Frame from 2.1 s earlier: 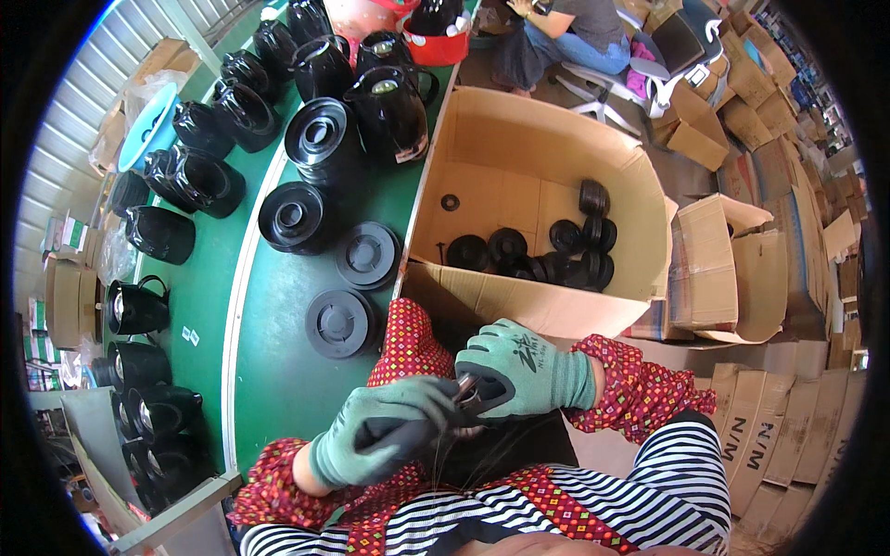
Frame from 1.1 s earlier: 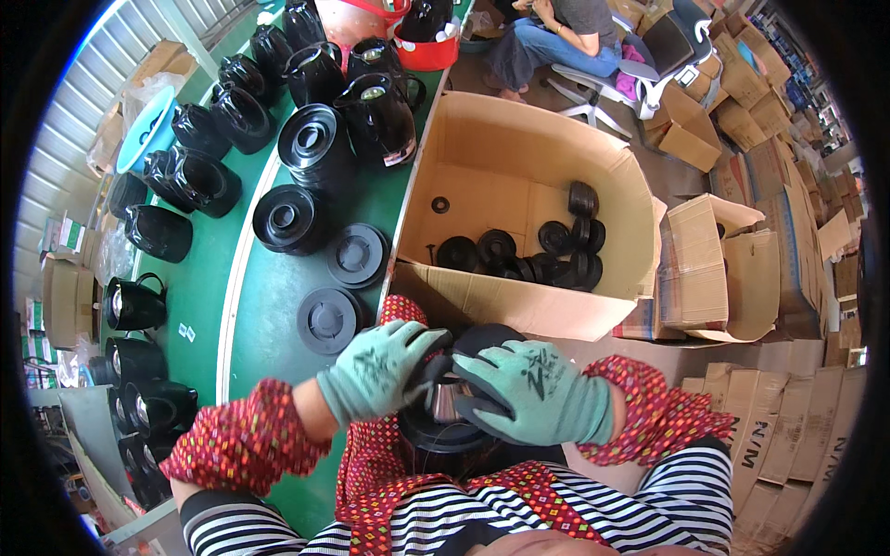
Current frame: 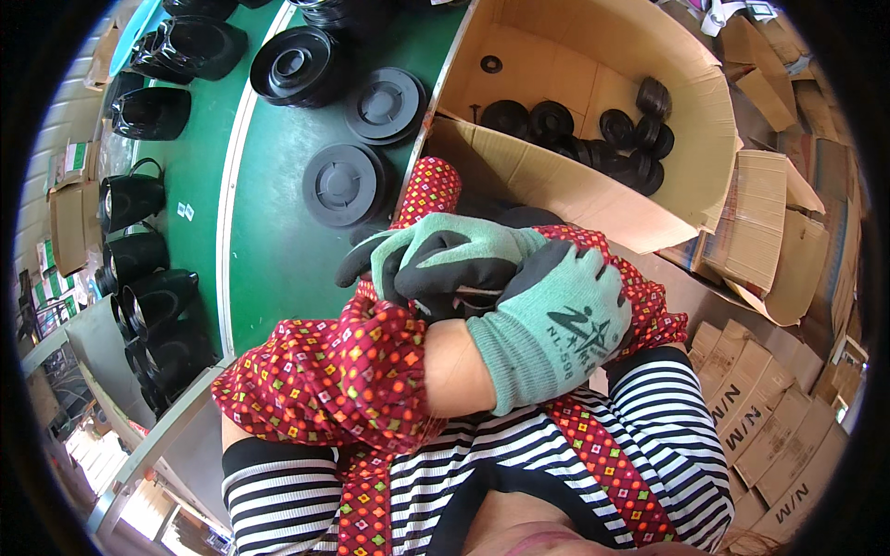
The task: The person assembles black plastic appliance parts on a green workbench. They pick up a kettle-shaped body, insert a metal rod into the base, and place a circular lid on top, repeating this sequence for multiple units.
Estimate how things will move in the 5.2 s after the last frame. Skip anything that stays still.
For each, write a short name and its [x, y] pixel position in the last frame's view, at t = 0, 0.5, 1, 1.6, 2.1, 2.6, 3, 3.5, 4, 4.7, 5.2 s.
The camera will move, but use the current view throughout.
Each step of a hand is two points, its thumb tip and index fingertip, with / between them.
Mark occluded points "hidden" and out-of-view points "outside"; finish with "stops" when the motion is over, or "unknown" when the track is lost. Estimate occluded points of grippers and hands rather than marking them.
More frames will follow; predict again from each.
metal T-handle wrench: [476, 296] [472, 324] [435, 247] [328, 285] [295, 324] stops
glossy black kettle body: [491, 397] [491, 397] [517, 286] [451, 376] [194, 192] [182, 95] stops
glossy black kettle body: [129, 199] [129, 199] [129, 199] [129, 199] [129, 199] [129, 199] [133, 189] [183, 262] [351, 367] [316, 332] [359, 348]
round black plastic lid: [343, 185] [343, 185] [343, 185] [343, 185] [343, 185] [343, 185] [343, 185] [343, 185] [343, 185] [324, 201] [417, 376]
left hand: [597, 347]/[593, 314] [582, 416]/[597, 389] [562, 335]/[624, 251] [373, 288]/[343, 241] [233, 258]/[235, 228] [163, 131]/[148, 150] [146, 185]/[122, 195] [226, 310]/[201, 306] [315, 363]/[323, 308] [308, 367]/[317, 313] [371, 369]/[359, 307]
right hand: [439, 312]/[417, 296] [451, 324]/[427, 289] [486, 199]/[448, 161] [502, 339]/[507, 281] [392, 178]/[373, 144] [372, 291]/[353, 263] [364, 281]/[349, 257] [222, 273]/[235, 176] [411, 403]/[366, 330] [333, 242]/[312, 153] [436, 441]/[403, 286]

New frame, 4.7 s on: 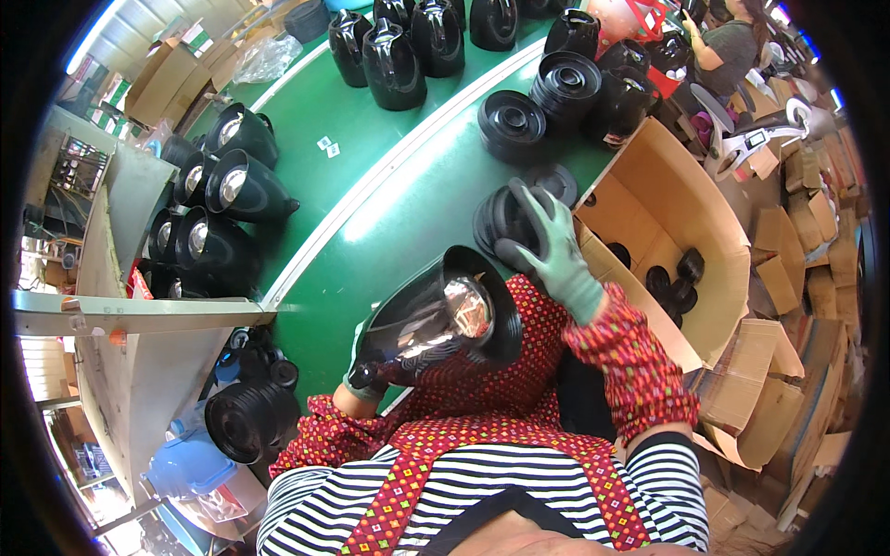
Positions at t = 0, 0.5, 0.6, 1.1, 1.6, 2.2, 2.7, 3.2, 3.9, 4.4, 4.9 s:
metal T-handle wrench: [424, 299] [424, 299] [424, 299] [424, 299] [424, 299] [424, 299] [424, 299] [424, 299] [424, 299] [433, 287] [609, 299]
glossy black kettle body: [438, 317] [509, 337] [511, 338] [564, 333] [557, 368] [564, 382] [560, 379] [548, 387] [610, 390] [566, 389] [618, 366]
round black plastic lid: [512, 222] [599, 341] [605, 346] [640, 326] [622, 361] [640, 393] [638, 399] [621, 412] [662, 339] [575, 355] [617, 352]
left hand: [427, 339]/[446, 301] [479, 366]/[486, 314] [478, 353]/[475, 300] [496, 323]/[476, 268] [492, 353]/[502, 315] [508, 379]/[523, 323] [504, 354]/[517, 315] [509, 366]/[536, 329] [498, 398]/[517, 345] [407, 302]/[416, 271] [599, 336]/[615, 254]
right hand: [497, 254]/[517, 186] [594, 395]/[604, 284] [605, 397]/[611, 289] [650, 314]/[627, 264] [634, 325]/[579, 322] [672, 346]/[608, 313] [672, 401]/[657, 320] [588, 446]/[619, 366] [675, 336]/[644, 304] [562, 339]/[547, 328] [584, 282]/[582, 253]

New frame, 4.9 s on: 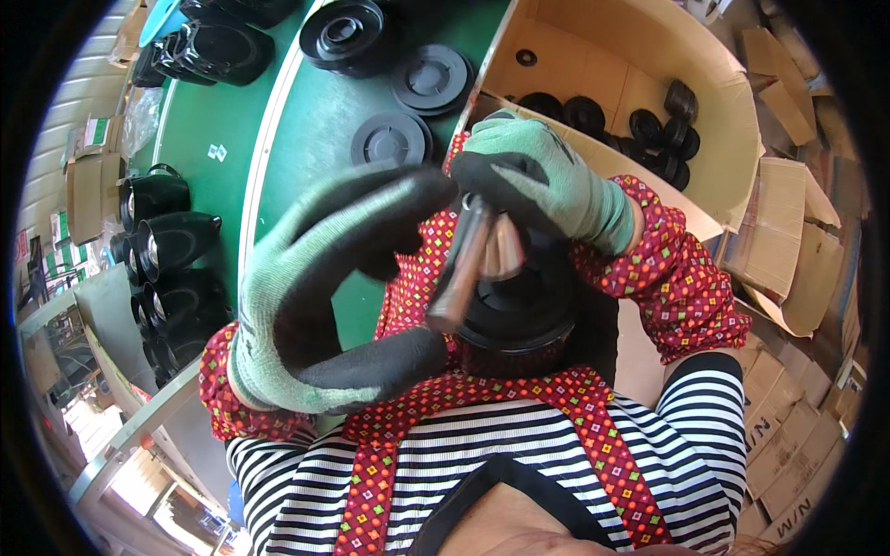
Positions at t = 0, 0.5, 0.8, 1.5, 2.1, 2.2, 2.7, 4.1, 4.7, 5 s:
metal T-handle wrench: [480, 243] [510, 263] [520, 273] [512, 238] [545, 255] [545, 246] [571, 226] hidden [335, 279] [306, 296]
glossy black kettle body: [515, 322] [515, 322] [515, 322] [515, 322] [515, 322] [515, 322] hidden [546, 286] [517, 323] [486, 212]
round black plastic lid: [515, 296] [515, 296] [515, 296] [515, 296] [515, 296] [515, 296] hidden [547, 219] [511, 285] [502, 110]
left hand: [428, 347]/[434, 186] [625, 328]/[639, 270] [611, 381]/[638, 334] [480, 306]/[485, 200] [495, 277]/[515, 218] [505, 283]/[516, 229] [584, 311]/[615, 244] [543, 327]/[584, 256] [384, 272]/[366, 221] [431, 344]/[399, 265]
right hand: [474, 202]/[435, 177] [494, 264]/[460, 262] [491, 275]/[467, 252] [515, 293]/[510, 220] [568, 246]/[550, 212] [557, 201]/[523, 185] [436, 259]/[390, 258] [533, 180]/[506, 151] [547, 317]/[552, 256] [607, 116]/[537, 98]

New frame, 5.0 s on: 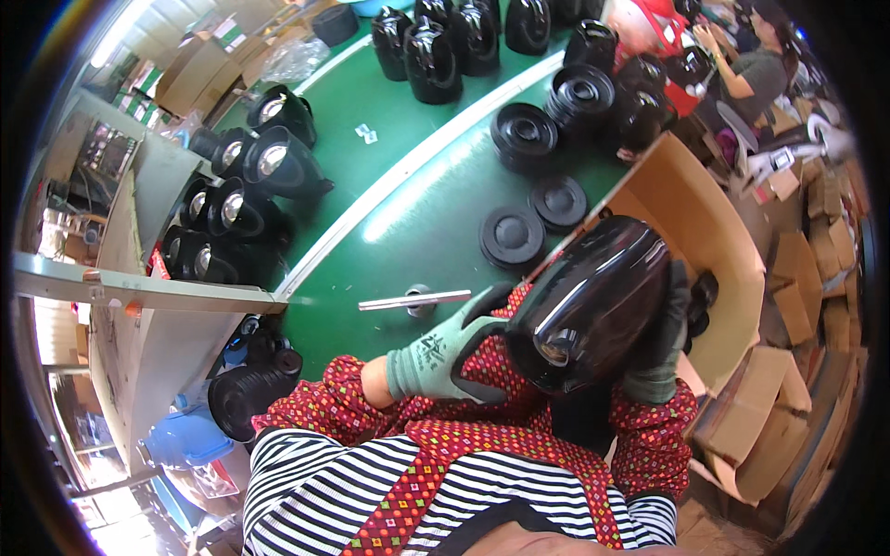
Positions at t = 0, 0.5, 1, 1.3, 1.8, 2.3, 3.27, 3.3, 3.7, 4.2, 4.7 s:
glossy black kettle body: [587, 306] [374, 82] [366, 68] stops
glossy black kettle body: [282, 164] [282, 164] [282, 164] [279, 167] [424, 225] [500, 356] [459, 330] [461, 332] [506, 345] [524, 351] [545, 346]
round black plastic lid: [512, 235] [512, 235] [512, 235] [512, 235] [512, 235] [512, 235] [528, 323] [535, 327] [596, 356] [617, 376] [626, 350]
left hand: [490, 387]/[513, 314] [383, 96]/[377, 103] [368, 103]/[325, 88] [293, 184]/[268, 170] [399, 297]/[395, 271] [437, 369]/[422, 275] [466, 359]/[483, 312] [472, 361]/[490, 315] [472, 347]/[471, 295] [466, 335]/[465, 298] [477, 327]/[469, 276]
right hand: [675, 276]/[639, 252] [527, 303]/[533, 270] [531, 295]/[526, 277] [517, 293]/[514, 275] [471, 232]/[492, 203] [585, 347]/[541, 339] [523, 359]/[550, 259] [526, 370]/[554, 267] [596, 383]/[601, 298] [610, 420]/[636, 314] [619, 355]/[624, 287]

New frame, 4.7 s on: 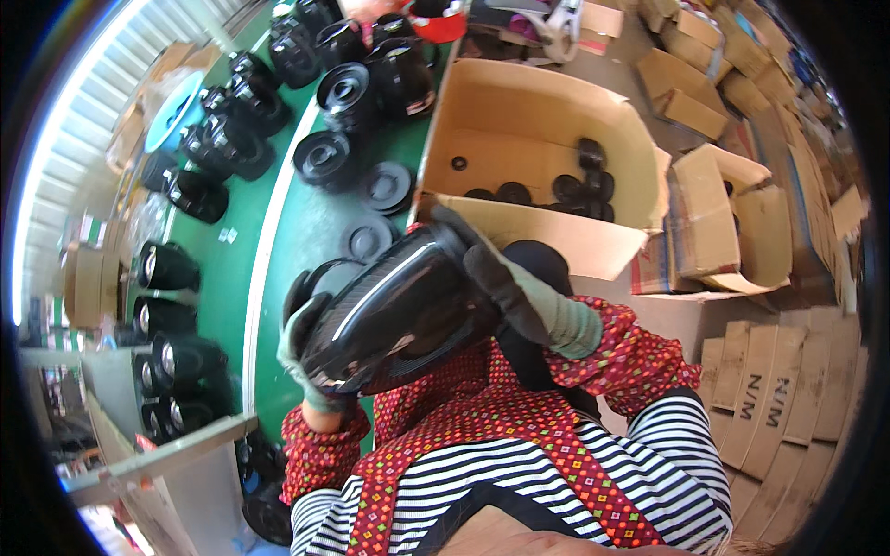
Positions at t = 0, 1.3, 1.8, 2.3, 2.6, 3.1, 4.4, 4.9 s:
glossy black kettle body: [400, 309] [400, 326] [408, 349] [414, 342] [415, 324] [415, 333] [416, 340] [421, 312]
round black plastic lid: [470, 260] [480, 295] [509, 314] [491, 326] [495, 286] [489, 302] [500, 318] [501, 272]
left hand: [355, 331]/[325, 298] [386, 353]/[368, 307] [446, 369]/[449, 324] [447, 373]/[452, 324] [420, 354]/[409, 306] [416, 351]/[398, 302] [395, 352]/[384, 317] [393, 321]/[362, 289]
right hand: [458, 269]/[439, 213] [476, 388]/[447, 224] [514, 344]/[496, 240] [499, 376]/[467, 274] [503, 313]/[473, 227] [489, 343]/[466, 234] [506, 355]/[481, 248] [512, 281]/[471, 219]

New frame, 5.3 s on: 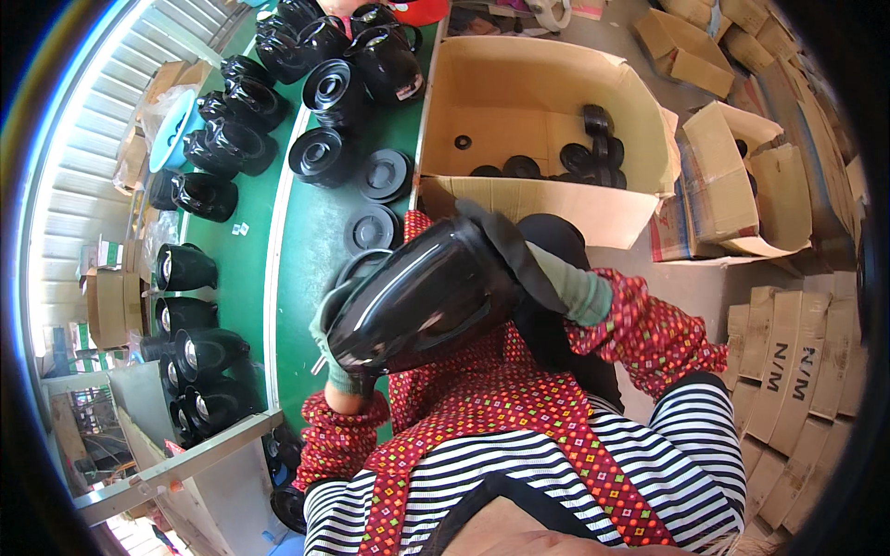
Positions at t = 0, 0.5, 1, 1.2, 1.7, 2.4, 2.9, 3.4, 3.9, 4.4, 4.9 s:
glossy black kettle body: [421, 295] [418, 286] [463, 285] [479, 277] [446, 279] [420, 333] [424, 287] [440, 281] [441, 321] [473, 393] [423, 354]
round black plastic lid: [494, 253] [504, 251] hidden hidden hidden [459, 334] [487, 262] [500, 231] [506, 279] [545, 369] [483, 315]
left hand: [395, 309]/[380, 278] [365, 286]/[357, 256] [409, 319]/[351, 227] [454, 374]/[390, 282] [450, 347]/[423, 296] [360, 311]/[397, 294] [337, 281]/[394, 258] [350, 305]/[402, 283] [384, 342]/[389, 319] [422, 394]/[425, 376] [383, 377]/[377, 359]
right hand: [480, 240]/[446, 213] [498, 214]/[464, 199] [494, 244]/[462, 223] [462, 275]/[445, 232] [455, 286]/[436, 242] [504, 405]/[413, 331] [481, 303]/[459, 210] [481, 212]/[457, 187] [478, 251]/[460, 246] [531, 345]/[516, 319] [500, 311]/[480, 252]

